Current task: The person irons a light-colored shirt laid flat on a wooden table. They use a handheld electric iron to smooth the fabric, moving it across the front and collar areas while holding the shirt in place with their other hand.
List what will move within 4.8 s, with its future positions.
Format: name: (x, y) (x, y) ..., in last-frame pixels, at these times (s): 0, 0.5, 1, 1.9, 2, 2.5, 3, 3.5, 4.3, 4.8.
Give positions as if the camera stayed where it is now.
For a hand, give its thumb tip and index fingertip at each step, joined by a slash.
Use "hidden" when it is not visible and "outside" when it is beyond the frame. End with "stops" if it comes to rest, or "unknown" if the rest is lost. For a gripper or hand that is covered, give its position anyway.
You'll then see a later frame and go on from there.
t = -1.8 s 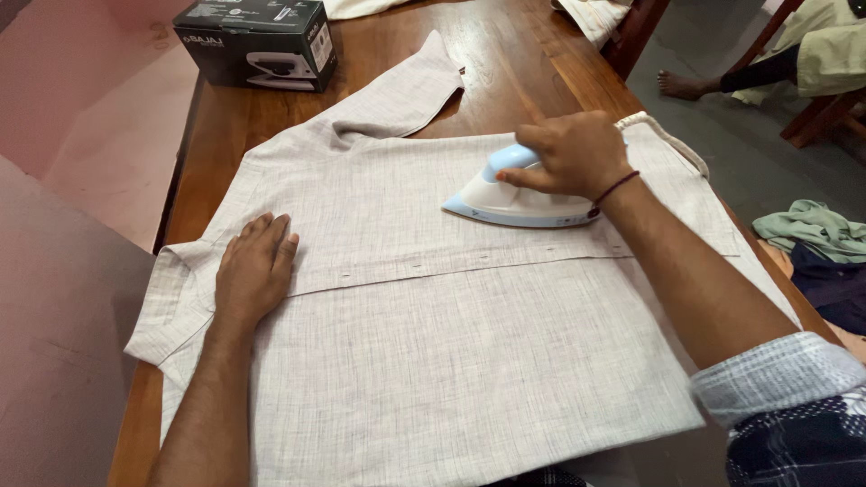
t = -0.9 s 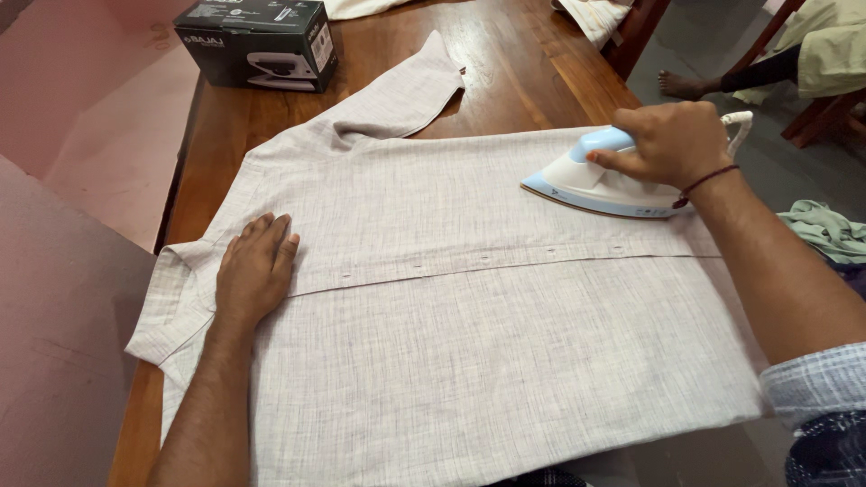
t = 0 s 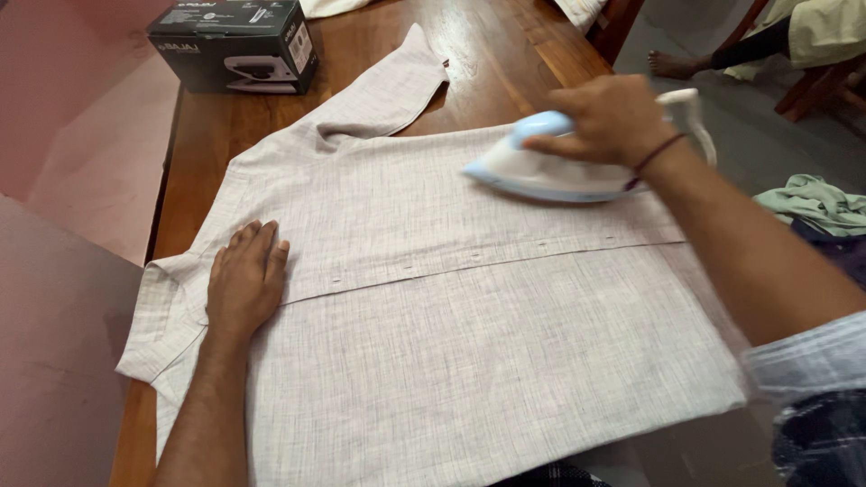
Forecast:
white and blue electric iron: (555, 166) (362, 227) (369, 237) (394, 190) (400, 182) (401, 212) (463, 173) (458, 193) (546, 164) (588, 159)
left hand: (283, 244)/(271, 224) (260, 233)/(254, 216) (272, 238)/(258, 218) (278, 240)/(261, 219) (277, 240)/(261, 220) (282, 242)/(262, 221) (283, 244)/(264, 225) stops
right hand: (526, 150)/(562, 122) (312, 216)/(353, 186) (319, 235)/(362, 198) (335, 166)/(377, 149) (342, 154)/(384, 141) (354, 200)/(399, 174) (411, 138)/(457, 129) (412, 172)/(456, 148) (499, 122)/(547, 115) (542, 114)/(589, 106)

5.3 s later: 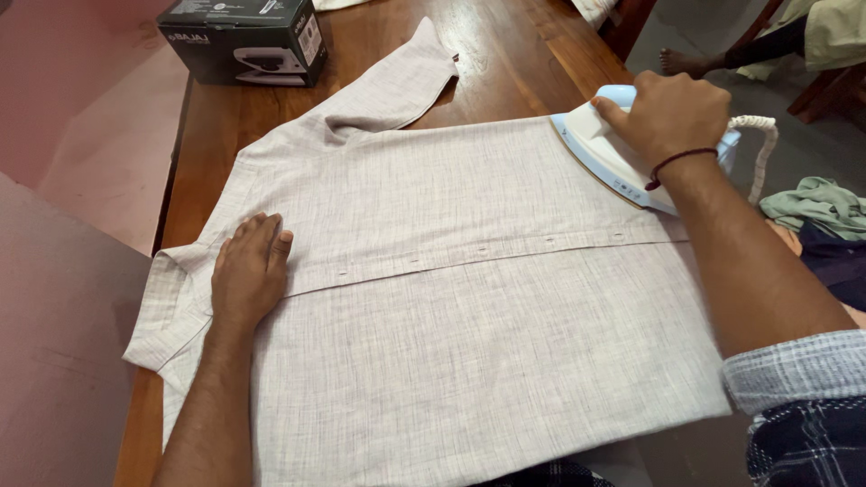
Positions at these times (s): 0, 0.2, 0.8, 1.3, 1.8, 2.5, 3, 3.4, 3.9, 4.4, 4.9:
white and blue electric iron: (639, 154) (654, 154) (666, 158) (416, 196) (365, 219) (400, 206) (440, 195) (469, 187) (505, 182) (537, 178) (563, 175)
left hand: (289, 232)/(276, 218) (288, 231)/(275, 218) (293, 232)/(275, 216) (280, 229)/(260, 205) (281, 229)/(243, 196) (296, 236)/(272, 217) stops
right hand: (596, 105)/(645, 100) (612, 104)/(664, 105) (621, 110)/(677, 110) (367, 158)/(413, 142) (302, 196)/(346, 178) (344, 181)/(385, 163) (390, 165)/(431, 149) (420, 157)/(462, 143) (458, 148)/(500, 138) (488, 143)/(537, 135) (517, 136)/(564, 130)

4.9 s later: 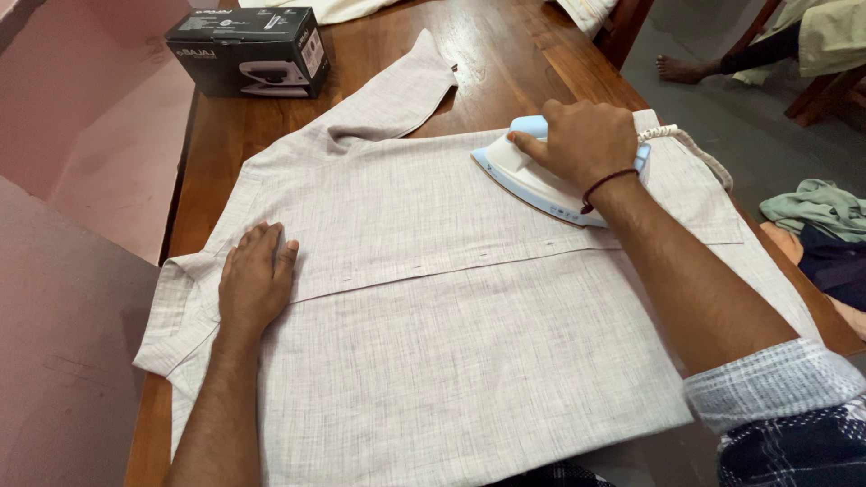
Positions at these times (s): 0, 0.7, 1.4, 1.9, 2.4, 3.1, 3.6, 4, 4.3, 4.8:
white and blue electric iron: (556, 177) (590, 172) (629, 167) (659, 163) (666, 163) (621, 166) (375, 220) (333, 235) (338, 244) (364, 236)
left hand: (294, 242)/(276, 227) (293, 242)/(276, 226) (292, 241)/(275, 225) (292, 241)/(275, 225) (292, 241)/(275, 224) (293, 242)/(275, 225) (285, 237)/(259, 211) (268, 236)/(236, 204) (270, 236)/(242, 205) (275, 239)/(246, 208)
right hand: (510, 140)/(556, 133) (542, 135)/(591, 125) (587, 125)/(633, 113) (614, 122)/(663, 118) (618, 121)/(671, 115) (570, 127)/(621, 119) (321, 190)/(365, 172) (275, 227)/(318, 197) (286, 238)/(325, 202) (317, 231)/(355, 197)

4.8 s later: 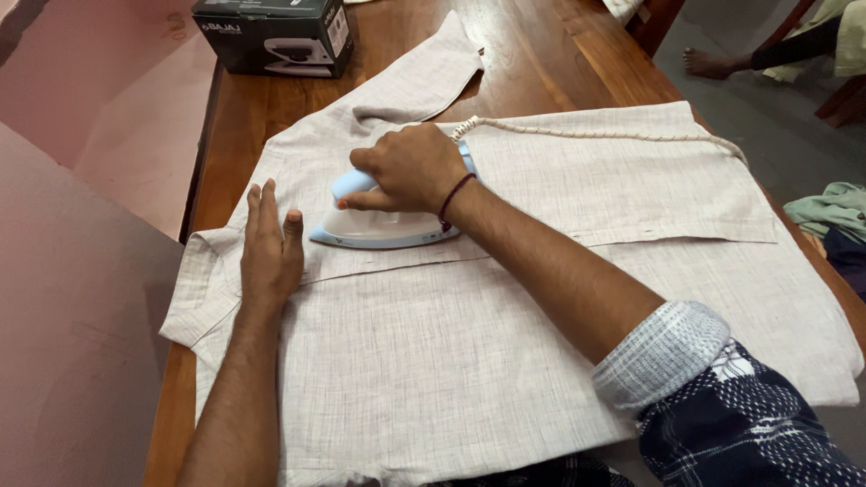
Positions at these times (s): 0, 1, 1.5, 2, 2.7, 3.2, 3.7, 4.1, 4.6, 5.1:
white and blue electric iron: (387, 214) (459, 194) (500, 187) (537, 180) (569, 176) (597, 172) (623, 168) (641, 164) (658, 156) (672, 147)
left hand: (299, 212)/(269, 180) (315, 216)/(298, 199) (317, 218)/(303, 203) (326, 231)/(302, 204) stops
right hand: (341, 206)/(379, 174) (415, 183)/(461, 159) (461, 173)/(506, 153) (497, 163)/(544, 142) (535, 159)/(577, 132) (562, 148)/(609, 129) (590, 143)/(639, 125) (607, 139)/(656, 122) (623, 120)/(674, 111) (631, 104)/(681, 92)

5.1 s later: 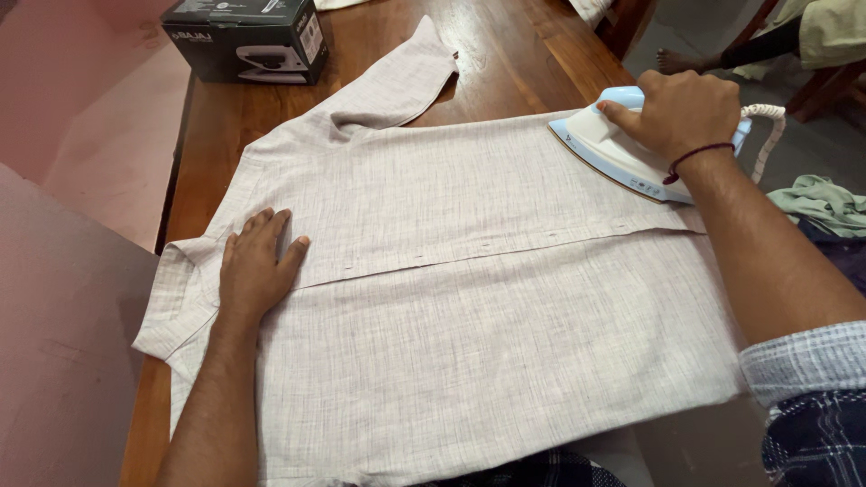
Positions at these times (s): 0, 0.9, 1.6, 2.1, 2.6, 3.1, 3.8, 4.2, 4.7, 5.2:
white and blue electric iron: (644, 152) (410, 208) (359, 225) (377, 200) (387, 223) (420, 200) (428, 220) (438, 205) (447, 195) (453, 215)
left hand: (304, 241)/(285, 214) (281, 229)/(251, 191) (277, 226)/(244, 188) (286, 227)/(252, 191) (286, 227)/(244, 190) (297, 232)/(270, 204) (307, 244)/(283, 217) stops
right hand: (603, 111)/(650, 99) (363, 194)/(409, 167) (306, 218)/(351, 187) (317, 176)/(360, 156) (338, 215)/(382, 184) (369, 177)/(414, 155) (385, 211)/(429, 180) (387, 189)/(436, 165) (396, 171)/(442, 153) (412, 207)/(457, 177)

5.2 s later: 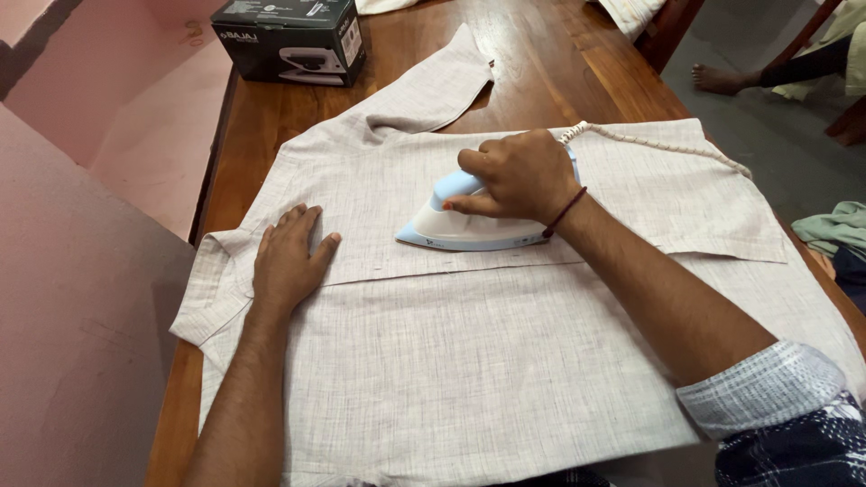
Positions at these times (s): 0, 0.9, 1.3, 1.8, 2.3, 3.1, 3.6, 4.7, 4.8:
white and blue electric iron: (483, 216) (489, 208) (498, 208) (506, 198) (523, 207) (563, 201) (585, 197) (619, 191) (620, 192)
right hand: (443, 207)/(489, 179) (445, 191)/(493, 169) (455, 194)/(504, 169) (459, 174)/(510, 161) (481, 189)/(533, 170) (525, 179)/(577, 163) (546, 174)/(596, 158) (582, 163)/(635, 152) (583, 164)/(635, 152)

